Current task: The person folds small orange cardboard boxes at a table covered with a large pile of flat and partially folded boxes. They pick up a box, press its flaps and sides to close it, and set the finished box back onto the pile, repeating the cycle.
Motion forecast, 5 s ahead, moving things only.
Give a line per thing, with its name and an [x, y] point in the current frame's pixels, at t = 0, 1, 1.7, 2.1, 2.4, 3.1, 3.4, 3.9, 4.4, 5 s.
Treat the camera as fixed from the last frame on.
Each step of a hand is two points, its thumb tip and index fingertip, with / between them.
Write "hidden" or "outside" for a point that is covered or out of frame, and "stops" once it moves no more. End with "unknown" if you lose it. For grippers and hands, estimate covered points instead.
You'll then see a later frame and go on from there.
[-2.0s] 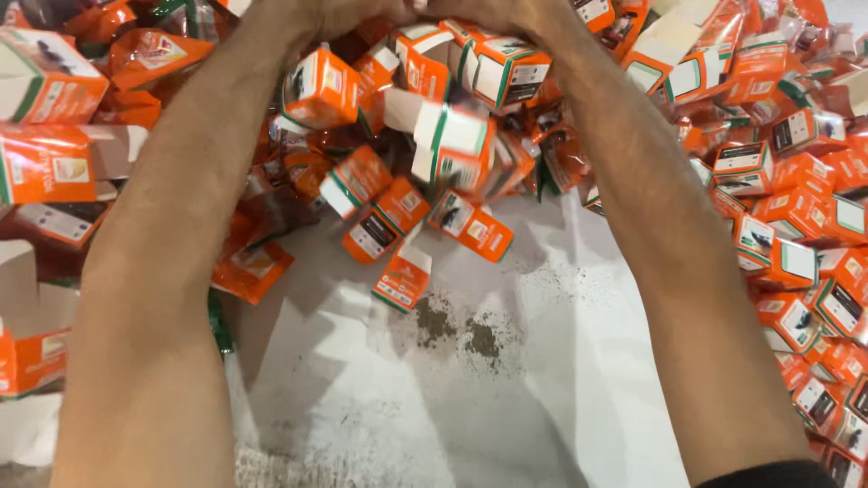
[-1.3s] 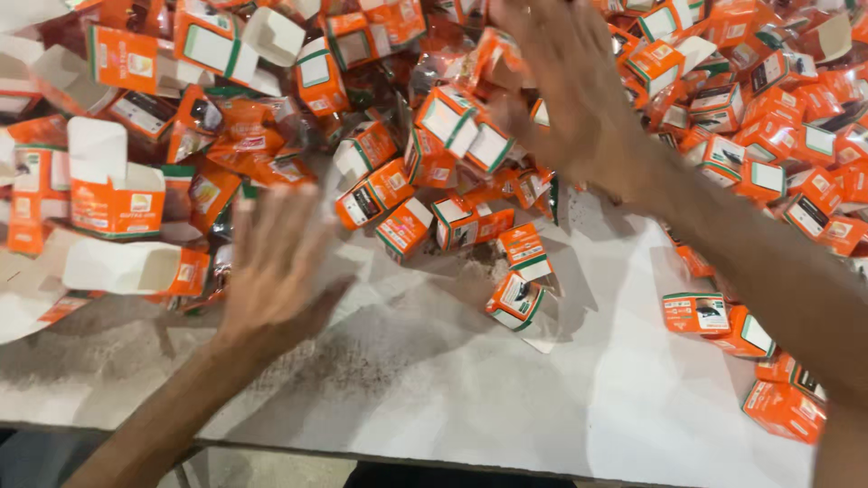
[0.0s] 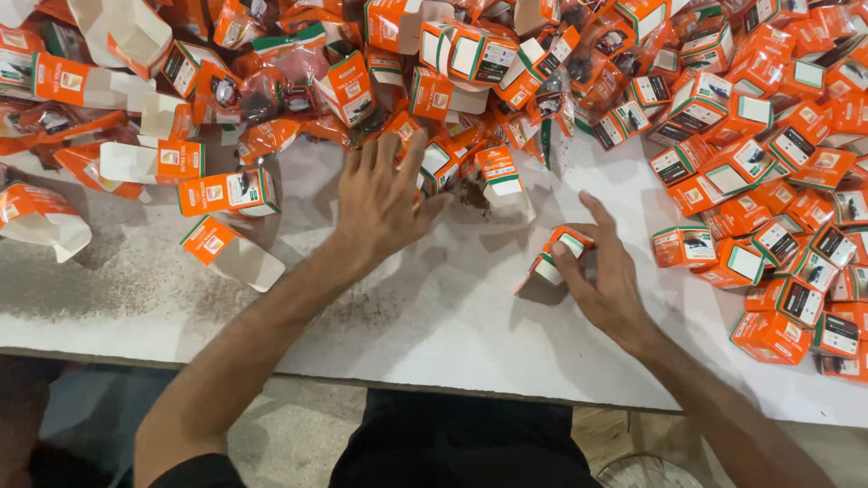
small orange cardboard box: [556, 259] [511, 299] [518, 289] [504, 206] [515, 245] [507, 245] [512, 245] [502, 246] [512, 242] [514, 252]
orange and clear plastic pouch: hidden hidden hidden [428, 179] [417, 225] [511, 249] [506, 239] [501, 249] [512, 238] hidden
left hand: [451, 198]/[425, 131] [422, 77]/outside unknown
right hand: [556, 251]/[577, 208] [498, 334]/[510, 273] [520, 301]/[523, 261] [497, 243]/[512, 194] [517, 263]/[529, 224] [500, 289]/[520, 228] [509, 286]/[528, 227] [507, 285]/[530, 223] [527, 283]/[531, 232] [520, 286]/[532, 260]

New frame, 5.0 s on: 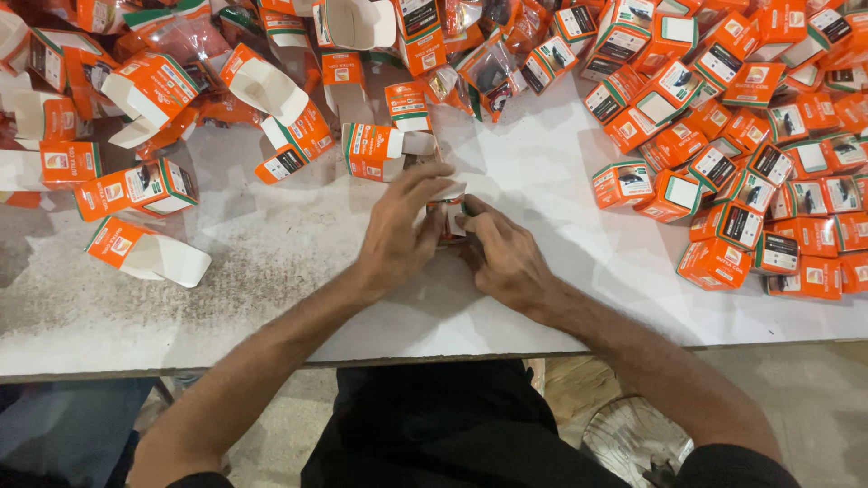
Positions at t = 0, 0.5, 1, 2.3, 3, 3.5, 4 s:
small orange cardboard box: [449, 217] [459, 219] [453, 213] [574, 107] stops
small orange cardboard box: [380, 152] [380, 152] [380, 152] [487, 219] [452, 205] [447, 201] [455, 205]
orange and clear plastic pouch: hidden hidden hidden [477, 203] [454, 205] [446, 204] hidden
left hand: [441, 211]/[449, 186] [451, 241]/[449, 223] [429, 242]/[442, 227] [452, 212]/[449, 190] [448, 198]/[433, 165] [429, 199]/[447, 188] [445, 225]/[461, 190]
right hand: [466, 250]/[471, 222] [466, 246]/[474, 211] [482, 238]/[473, 219] [460, 240]/[466, 204] [462, 240]/[472, 186] [474, 233]/[457, 188] [468, 236]/[483, 188]

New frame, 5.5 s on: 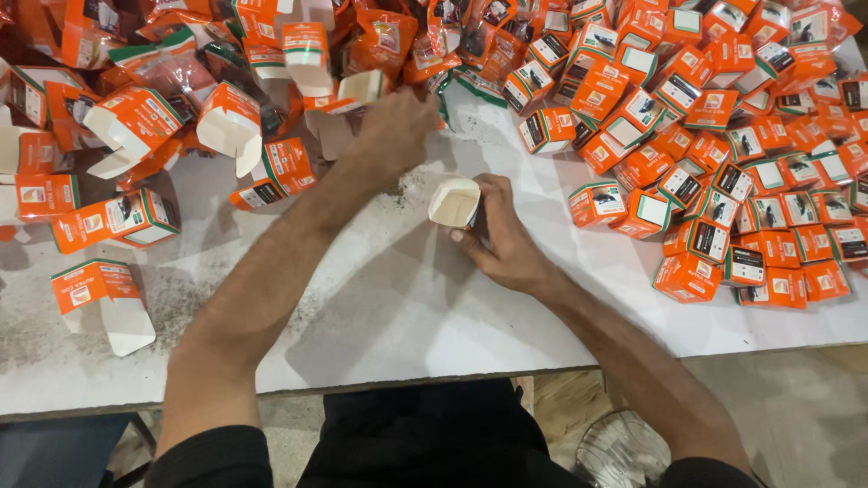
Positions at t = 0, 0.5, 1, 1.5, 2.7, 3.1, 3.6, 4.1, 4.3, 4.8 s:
small orange cardboard box: [456, 205] [448, 214] [449, 220] [434, 211] [441, 218] [441, 209] [555, 179] stops
small orange cardboard box: hidden [413, 144] [413, 144] [413, 144] [413, 144] [413, 144] [463, 146] [480, 183] [456, 196] [453, 207]
orange and clear plastic pouch: [431, 102] [418, 220] [437, 218] [439, 219] hidden hidden hidden hidden hidden hidden
orange and clear plastic pouch: [382, 43] [382, 43] [382, 43] [382, 43] [382, 43] [382, 43] [382, 43] [382, 43] [368, 58] [425, 165]
left hand: [424, 128]/[429, 102] [418, 228]/[410, 214] [439, 223]/[440, 202] [438, 204]/[433, 196] [432, 234]/[432, 220] [420, 240]/[434, 218] [454, 155]/[458, 119] [471, 176]/[461, 154] [378, 122]/[409, 95] [414, 184]/[421, 151]
right hand: [453, 233]/[464, 188] [449, 241]/[446, 196] [447, 244]/[450, 193] [443, 241]/[463, 192] [448, 240]/[460, 209] [461, 233]/[463, 223] [473, 200]/[521, 120] [463, 215]/[484, 153] [448, 223]/[467, 172] [448, 233]/[452, 202]

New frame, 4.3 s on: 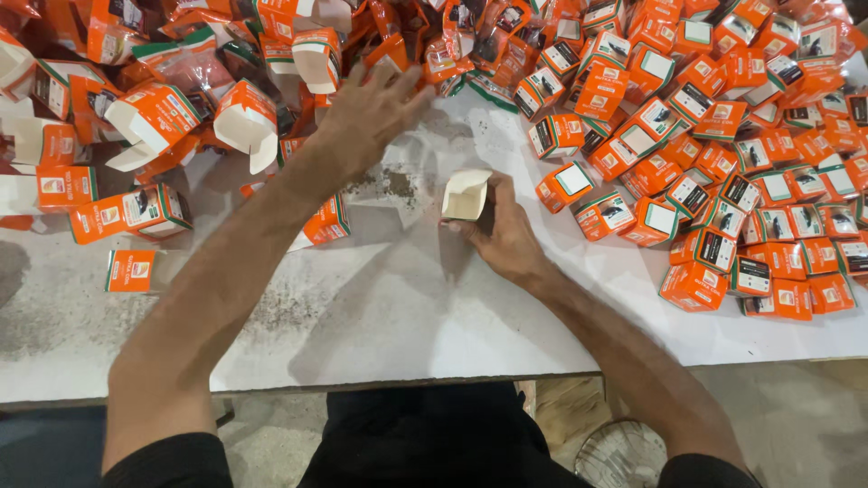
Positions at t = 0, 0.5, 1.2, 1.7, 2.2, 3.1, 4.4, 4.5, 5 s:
small orange cardboard box: [323, 221] [323, 221] [323, 221] [323, 221] [323, 221] [323, 221] [458, 189] [459, 191] [454, 203]
orange and clear plastic pouch: [388, 61] [446, 169] [465, 200] [456, 208] [453, 209] hidden hidden hidden hidden
orange and clear plastic pouch: hidden hidden hidden [446, 67] [446, 67] [446, 67] [446, 67] [459, 63] [413, 147]
left hand: [389, 124]/[421, 99] [425, 186]/[434, 153] [462, 198]/[457, 181] [447, 187]/[438, 182] [451, 190]/[444, 181] [445, 230]/[448, 213] [431, 78]/[466, 22] [440, 75]/[479, 25] [400, 166]/[407, 153]
right hand: [456, 226]/[477, 176] [456, 235]/[460, 205] [451, 236]/[463, 191] [450, 236]/[468, 182] [455, 236]/[471, 185] [452, 238]/[477, 202] [455, 221]/[473, 169] [454, 223]/[472, 175] [444, 231]/[465, 189]

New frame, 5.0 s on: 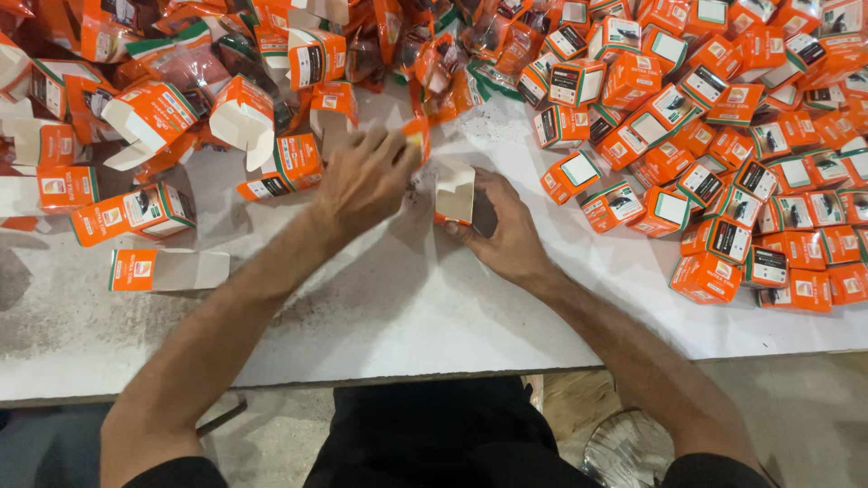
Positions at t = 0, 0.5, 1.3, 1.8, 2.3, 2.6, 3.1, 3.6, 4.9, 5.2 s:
small orange cardboard box: [456, 198] [467, 204] [457, 202] [445, 201] [450, 205] [449, 207] [446, 209] [499, 113] stops
small orange cardboard box: [334, 113] [334, 113] [334, 113] [334, 113] [334, 113] [334, 113] [334, 113] [358, 104] [451, 205] [443, 196]
orange and clear plastic pouch: [414, 140] [428, 205] [444, 201] [438, 199] hidden hidden hidden hidden hidden hidden
orange and clear plastic pouch: hidden [443, 84] [443, 84] [443, 84] [443, 84] [443, 84] [443, 84] [443, 84] [443, 202] [448, 204]
left hand: [402, 160]/[408, 146] [408, 214]/[396, 219] [450, 198]/[429, 164] [435, 204]/[446, 189] [443, 201]/[453, 183] [440, 225]/[448, 196] [429, 243]/[448, 218] [376, 129]/[372, 91] [437, 228]/[449, 201] [454, 205]/[446, 181]
right hand: [448, 225]/[469, 181] [454, 239]/[458, 203] [446, 238]/[453, 195] [465, 236]/[453, 189] [458, 232]/[470, 200] [454, 230]/[477, 196] [453, 228]/[455, 193] [455, 203]/[487, 144] [455, 232]/[450, 188] [454, 233]/[451, 179]

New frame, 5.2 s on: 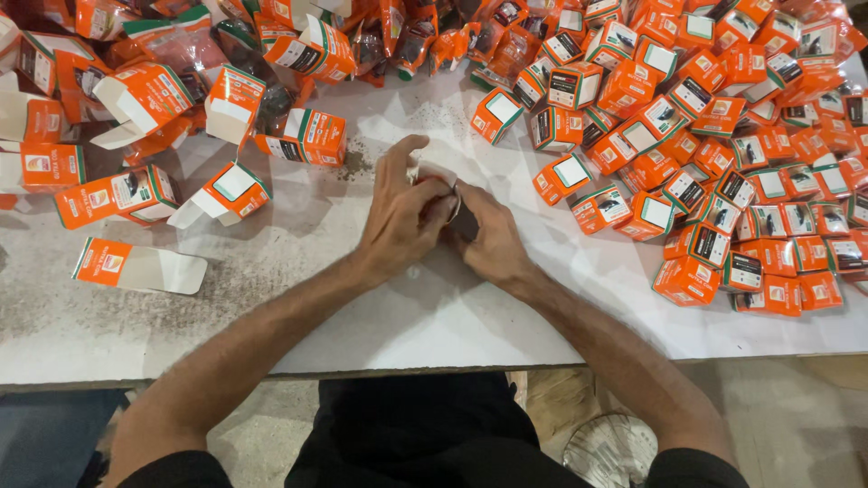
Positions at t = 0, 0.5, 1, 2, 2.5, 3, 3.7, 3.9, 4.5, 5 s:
small orange cardboard box: [439, 194] [424, 195] [428, 201] [433, 195] [482, 119] stops
small orange cardboard box: [304, 137] [304, 137] [304, 137] [304, 137] [454, 206] [444, 200] [443, 207] [443, 205] [428, 202] [433, 205]
orange and clear plastic pouch: [442, 203] [420, 194] hidden hidden hidden hidden hidden hidden hidden hidden
orange and clear plastic pouch: hidden hidden hidden hidden hidden [368, 31] [433, 202] [431, 196] [423, 195] hidden
left hand: [448, 204]/[442, 180] [431, 195]/[432, 181] [428, 196]/[432, 185] [407, 224]/[421, 198] [422, 199]/[448, 179] [388, 73]/[393, 29] [430, 222]/[436, 194] [429, 208]/[421, 170] [418, 199]/[418, 189] [424, 210]/[442, 185]
right hand: [447, 233]/[447, 179] [447, 237]/[437, 187] [448, 234]/[446, 193] [460, 216]/[456, 198] [466, 192]/[452, 164] [436, 227]/[447, 180] [446, 227]/[442, 185] [441, 227]/[441, 181] [448, 234]/[437, 192] [449, 232]/[453, 199]

